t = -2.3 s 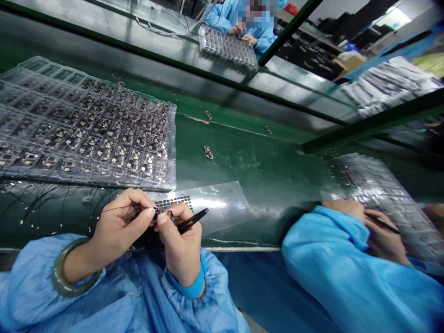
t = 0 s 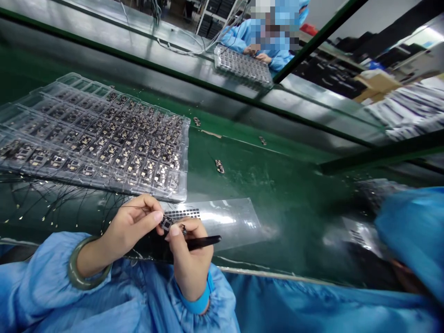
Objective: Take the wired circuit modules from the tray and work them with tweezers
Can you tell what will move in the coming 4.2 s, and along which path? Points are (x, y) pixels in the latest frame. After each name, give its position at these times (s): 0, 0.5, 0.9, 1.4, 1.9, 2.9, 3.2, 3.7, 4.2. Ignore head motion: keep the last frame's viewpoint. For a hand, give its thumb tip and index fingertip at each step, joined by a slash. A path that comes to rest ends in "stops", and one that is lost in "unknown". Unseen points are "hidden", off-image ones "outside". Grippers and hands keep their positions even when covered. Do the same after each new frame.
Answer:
black tweezers: (200, 242) (199, 246) (209, 249) (234, 217) (229, 211) (228, 209) (226, 209) (233, 211) (223, 227)
small wired circuit module: (172, 227) (172, 228) (173, 232) (189, 261) (186, 253) (185, 251) (185, 251) (185, 251) (179, 224)
left hand: (160, 213)/(160, 217) (163, 215)/(160, 219) (161, 216)/(157, 223) (184, 243)/(181, 250) (185, 241)/(180, 248) (185, 239)/(182, 244) (184, 239)/(183, 245) (185, 238)/(181, 243) (175, 215)/(172, 219)
right hand: (173, 225)/(173, 234) (173, 228)/(174, 240) (191, 232)/(183, 232) (215, 208)/(219, 207) (209, 204)/(213, 205) (211, 202)/(214, 204) (208, 203)/(210, 205) (223, 203)/(222, 207) (201, 215)/(203, 218)

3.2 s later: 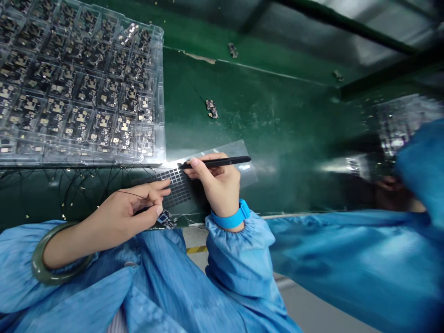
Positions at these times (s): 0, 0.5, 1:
black tweezers: (216, 163) (225, 165) (206, 193)
small wired circuit module: (165, 220) (166, 220) (154, 194)
left hand: (164, 208)/(163, 213) (165, 206)/(161, 212) (146, 185)/(145, 189)
right hand: (192, 159)/(197, 160) (211, 156)/(212, 161) (175, 182)/(180, 184)

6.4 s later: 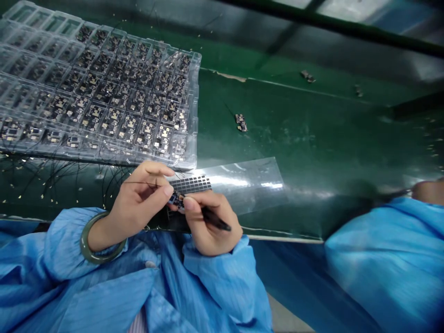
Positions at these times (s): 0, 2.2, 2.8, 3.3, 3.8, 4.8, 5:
black tweezers: (212, 217) (58, 62) (197, 12) (256, 18) (328, 25) (211, 210) (210, 210)
small wired circuit module: (307, 76) (307, 76) hidden hidden (265, 77) (181, 203) (181, 206)
left hand: (172, 187)/(173, 180) (107, 157)/(114, 139) (115, 163)/(111, 140) (103, 166)/(114, 162) (95, 171)/(94, 150) (177, 189)/(175, 195) (177, 192)/(176, 193)
right hand: (185, 199)/(182, 201) (67, 63)/(77, 63) (187, 21)/(196, 25) unknown

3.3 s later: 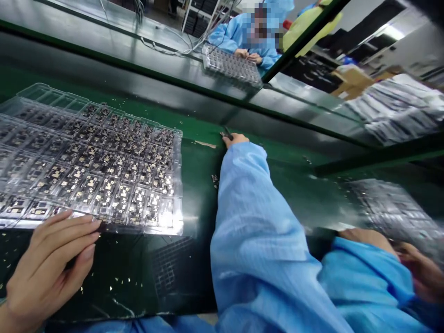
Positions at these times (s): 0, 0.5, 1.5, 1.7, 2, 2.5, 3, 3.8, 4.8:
black tweezers: (216, 128) (257, 140) (197, 292) (195, 292) (194, 297) (198, 302) (196, 304) (235, 253) (231, 244)
small wired circuit module: hidden (227, 146) (165, 266) (164, 269) (163, 272) (163, 271) (161, 273) (174, 289) (171, 292)
left hand: (86, 242)/(101, 238) (77, 252)/(83, 234) (164, 270)/(161, 276) (163, 272)/(162, 272) (162, 275)/(159, 279) (163, 273)/(163, 275) (163, 272)/(159, 284) (182, 280)/(180, 293) (181, 277)/(178, 287)

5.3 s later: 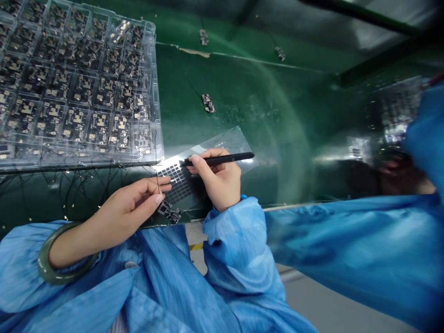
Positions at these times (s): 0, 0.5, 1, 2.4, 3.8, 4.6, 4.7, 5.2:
black tweezers: (219, 159) (233, 173) (240, 180) (199, 185) (207, 184) (187, 197) stops
small wired circuit module: (169, 212) (168, 208) (165, 208) (155, 188) (151, 181) (153, 195) stops
clear plastic sheet with black adhesive pads: (203, 166) (199, 182) (202, 182) (199, 185) stops
left hand: (164, 194)/(163, 205) (161, 192)/(160, 201) (159, 190)/(157, 200) (144, 178)/(146, 185) (135, 173)/(139, 179) (141, 186)/(135, 191) stops
right hand: (192, 156)/(200, 157) (214, 161)/(215, 166) (234, 170)/(229, 174) (172, 172)/(175, 170) (186, 182)/(177, 171) (161, 192)/(157, 194) (163, 191)/(157, 190) (158, 193)/(156, 191)

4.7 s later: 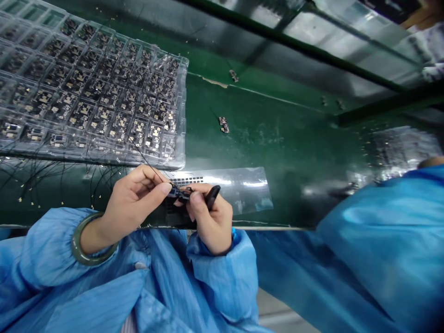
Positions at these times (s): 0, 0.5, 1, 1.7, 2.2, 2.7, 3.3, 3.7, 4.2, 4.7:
black tweezers: (210, 198) (212, 201) (202, 215) (219, 205) (209, 188) (208, 192) (212, 201) (209, 209) (210, 213) (208, 215)
small wired circuit module: (180, 193) (178, 193) (175, 200) (175, 198) (170, 185) (168, 182) (174, 199) (178, 207) (178, 213) (180, 220)
left hand: (170, 185)/(164, 188) (169, 185)/(165, 186) (162, 192)/(170, 194) (162, 195)/(168, 194) (158, 179)/(159, 179) (156, 176)/(159, 178) (163, 192)/(164, 197) (164, 200)/(168, 200) (162, 205)/(168, 206) (164, 210)/(169, 210)
right hand: (189, 193)/(181, 192) (184, 194)/(180, 193) (182, 205)/(178, 202) (182, 200)/(185, 187) (181, 190)/(179, 186) (177, 190)/(175, 184) (180, 192)/(177, 189) (184, 194)/(182, 188) (184, 196)/(181, 197) (186, 196)/(184, 195)

